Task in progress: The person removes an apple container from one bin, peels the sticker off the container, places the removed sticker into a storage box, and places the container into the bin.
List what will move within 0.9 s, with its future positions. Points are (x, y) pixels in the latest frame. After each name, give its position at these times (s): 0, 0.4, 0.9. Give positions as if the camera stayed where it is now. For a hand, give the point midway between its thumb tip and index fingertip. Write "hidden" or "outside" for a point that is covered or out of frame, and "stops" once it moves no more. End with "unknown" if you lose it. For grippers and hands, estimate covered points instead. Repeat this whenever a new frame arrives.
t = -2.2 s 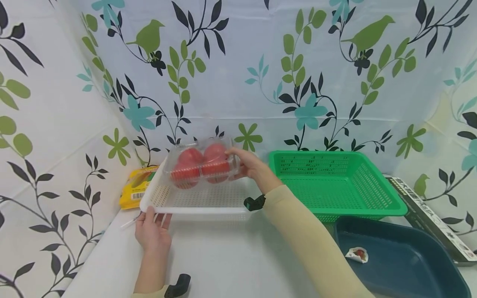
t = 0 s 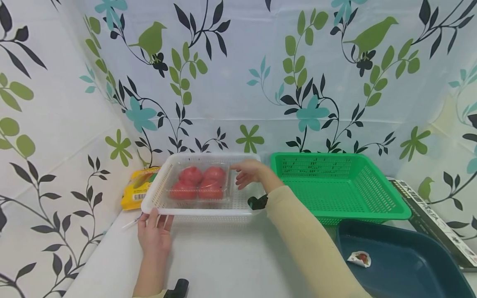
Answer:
right hand: (229, 170) (235, 159) (245, 159)

